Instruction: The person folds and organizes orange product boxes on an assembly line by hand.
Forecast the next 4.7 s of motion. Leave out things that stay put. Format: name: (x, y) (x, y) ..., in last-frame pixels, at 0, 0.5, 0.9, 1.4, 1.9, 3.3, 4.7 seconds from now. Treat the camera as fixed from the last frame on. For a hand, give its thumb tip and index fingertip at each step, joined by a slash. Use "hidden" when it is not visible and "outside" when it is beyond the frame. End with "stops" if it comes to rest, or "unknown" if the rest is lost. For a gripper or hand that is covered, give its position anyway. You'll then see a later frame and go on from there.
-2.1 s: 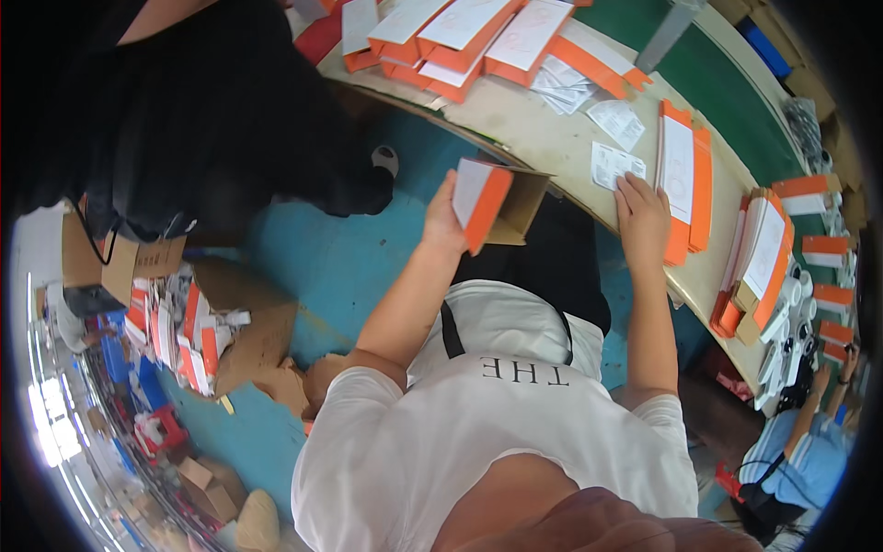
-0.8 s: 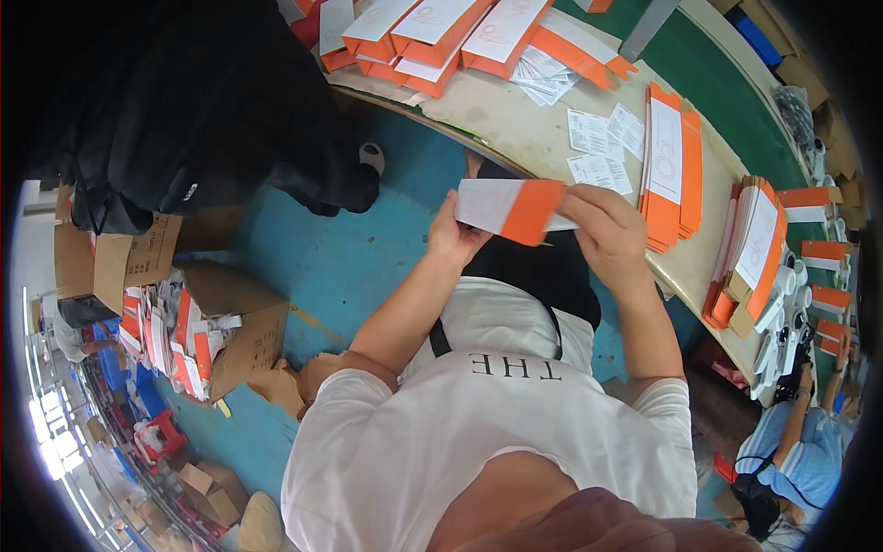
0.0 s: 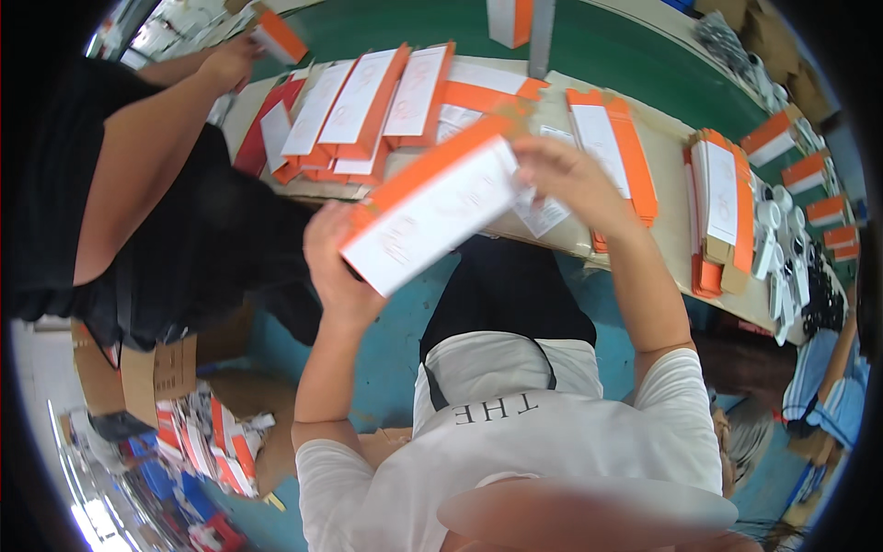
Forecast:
orange and white product box: (435, 204) (307, 107) stops
orange and white product box: (610, 149) (653, 157) (516, 274) (484, 286) (465, 281) (448, 259) (371, 59)
orange and white product box: hidden (600, 167) (600, 167) (600, 167) (600, 167) (600, 167) (625, 161)
white printed leaflet: (542, 213) (542, 213) (542, 213) (542, 213) (542, 213) (567, 232) hidden
left hand: (399, 245)/(346, 214) (378, 151)/(290, 137) (515, 278)/(531, 243) (481, 294)/(459, 232) (481, 299)/(468, 281) (408, 256)/(430, 246) (396, 98)/(359, 61)
right hand: (523, 170)/(512, 151) (685, 155)/(680, 144) (541, 243)/(537, 198) (516, 307)/(489, 234) (496, 260)/(473, 215) (577, 231)/(564, 210) (652, 156)/(656, 153)

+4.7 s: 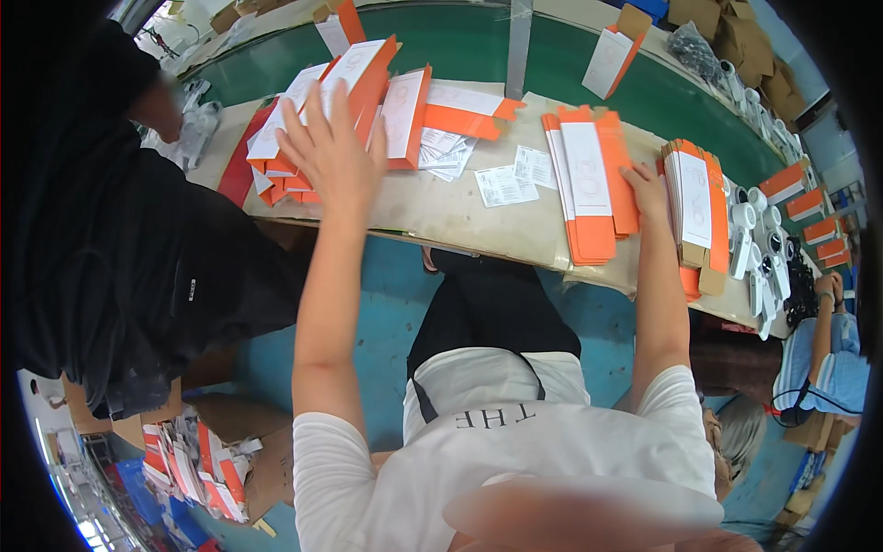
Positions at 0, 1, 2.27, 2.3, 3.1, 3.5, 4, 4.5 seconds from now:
orange and white product box: (353, 86) (331, 114) stops
orange and white product box: (596, 172) (472, 296) (457, 292) (458, 293) (442, 299) (452, 288) (420, 240) (242, 138)
orange and white product box: hidden (558, 199) (558, 199) (558, 199) (558, 199) (558, 199) (558, 199) (585, 183)
white printed leaflet: (537, 167) (537, 167) (537, 167) (537, 167) (517, 203) hidden hidden hidden
left hand: (376, 123)/(341, 87) (463, 303)/(425, 247) (447, 300)/(439, 289) (447, 300)/(439, 289) (367, 283)/(395, 270) (395, 283)/(423, 271) (422, 324)/(385, 290) (237, 166)/(223, 163)
right hand: (622, 165)/(625, 162) (501, 314)/(463, 244) (463, 294)/(438, 264) (463, 294)/(436, 263) (533, 212)/(520, 200) (478, 303)/(455, 285) (451, 219)/(443, 189) (601, 197)/(627, 172)

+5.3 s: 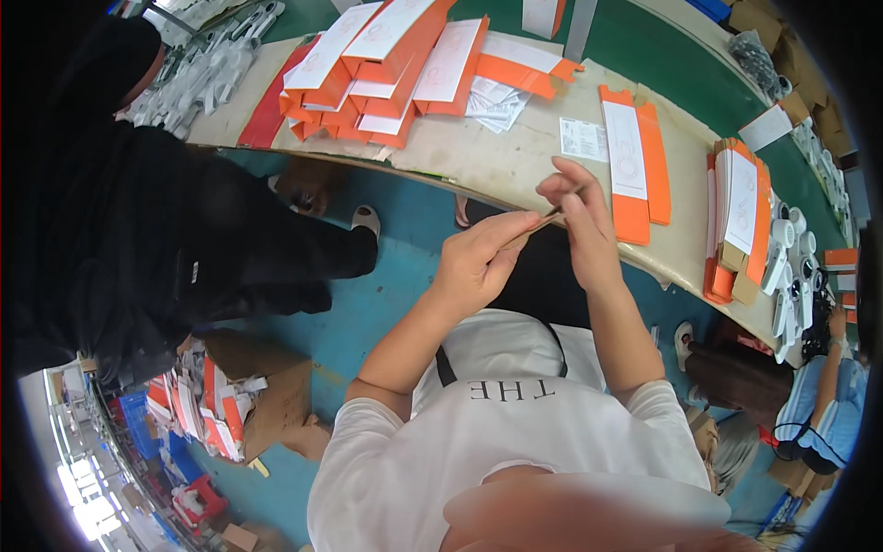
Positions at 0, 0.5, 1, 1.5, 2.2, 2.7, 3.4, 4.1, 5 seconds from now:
orange and white product box: (541, 224) (514, 259) (517, 241) (503, 238) (491, 254) (482, 251) (494, 241) (476, 245) (486, 226)
left hand: (520, 239)/(532, 220) (525, 287)/(500, 211) (537, 274)/(500, 205) (502, 236)/(459, 172) (485, 243)/(467, 199) (495, 260)/(476, 227) (522, 273)/(490, 241) (396, 195)/(425, 186) (441, 230)/(468, 240)
right hand: (556, 204)/(558, 162) (536, 257)/(534, 176) (535, 232)/(538, 169) (538, 239)/(529, 170) (501, 244)/(507, 183) (527, 221)/(506, 189) (503, 239)/(489, 211) (593, 158)/(584, 138) (506, 271)/(490, 241)

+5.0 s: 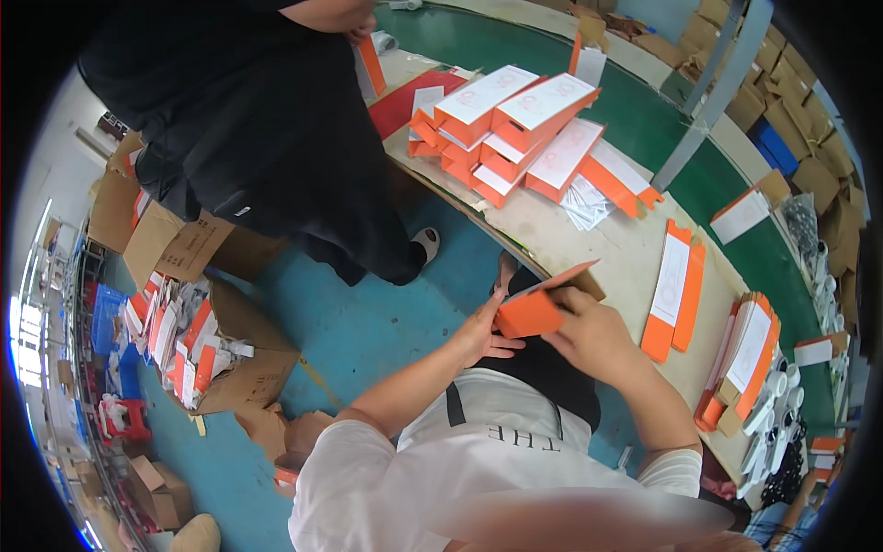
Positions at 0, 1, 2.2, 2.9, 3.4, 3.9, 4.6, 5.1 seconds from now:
orange and white product box: (545, 301) (621, 142) (515, 90) stops
orange and white product box: (675, 290) (675, 290) (668, 304) (655, 300) (593, 325) (575, 323) (566, 307) (568, 315)
left hand: (499, 291)/(512, 308) (593, 189)/(598, 149) (614, 317)/(607, 307) (600, 300)/(604, 290) (568, 359)/(561, 274) (562, 339)/(578, 311) (546, 304)/(536, 258) (572, 357)/(547, 295)
right hand: (550, 343)/(546, 314) (697, 340)/(721, 324) (608, 365)/(642, 330) (653, 298)/(655, 278) (590, 337)/(605, 281) (586, 317)/(591, 277) (599, 302)/(595, 259) (590, 316)/(571, 295)

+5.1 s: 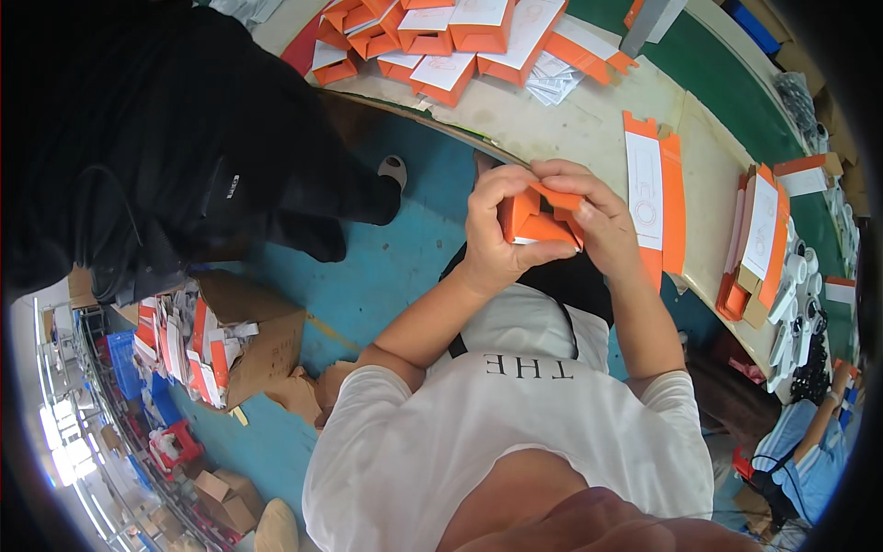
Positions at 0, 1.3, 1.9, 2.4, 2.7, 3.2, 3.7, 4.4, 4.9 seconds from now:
orange and white product box: (541, 217) (472, 133) (491, 201) (452, 162) (456, 157) (484, 167) (541, 32) outside outside
white printed leaflet: hidden (551, 84) (550, 82) (561, 66) (532, 131) hidden hidden hidden hidden
left hand: (568, 258)/(521, 188) (518, 190)/(472, 128) (415, 132)/(448, 128) (421, 148)/(433, 135) (411, 156)/(430, 138) (426, 163)/(456, 163) (501, 137)/(510, 70) (554, 35)/outside (630, 191)/(620, 175)
right hand: (581, 204)/(552, 182) (572, 73)/(565, 62) (565, 76)/(561, 70) (590, 72)/(593, 66) (581, 132)/(574, 120) (511, 218)/(492, 191) (622, 79)/(643, 31) (661, 200)/(682, 183) (650, 184)/(687, 160)

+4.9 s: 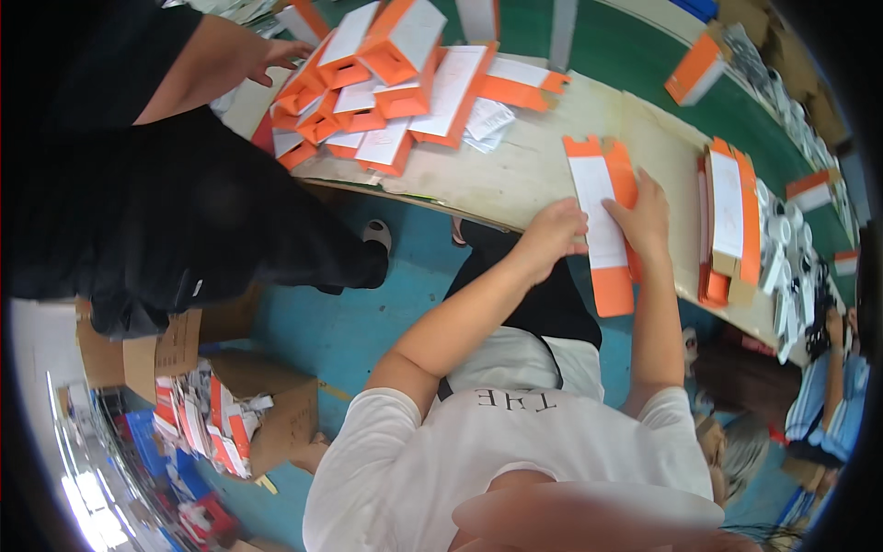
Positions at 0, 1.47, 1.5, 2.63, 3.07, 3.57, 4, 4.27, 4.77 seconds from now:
orange and white product box: (604, 221) (547, 264) (544, 261) (487, 253) (494, 244) (498, 248) (449, 246) (466, 274) (453, 242)
white printed leaflet: (488, 119) (488, 119) (488, 119) (488, 119) (488, 119) (488, 119) (488, 119) (497, 120) (507, 248)
left hand: (586, 217)/(579, 202) (538, 270)/(540, 229) (539, 274)/(536, 231) (500, 263)/(480, 250) (524, 269)/(497, 233) (528, 280)/(497, 238) (427, 224)/(401, 201) (382, 206)/(407, 197) (400, 231)/(428, 212)
right hand: (612, 202)/(644, 167) (566, 244)/(577, 159) (557, 250)/(569, 161) (520, 236)/(503, 182) (518, 240)/(497, 225) (504, 246)/(480, 196) (492, 166)/(478, 142) (524, 128)/(514, 118) (560, 230)/(550, 221)

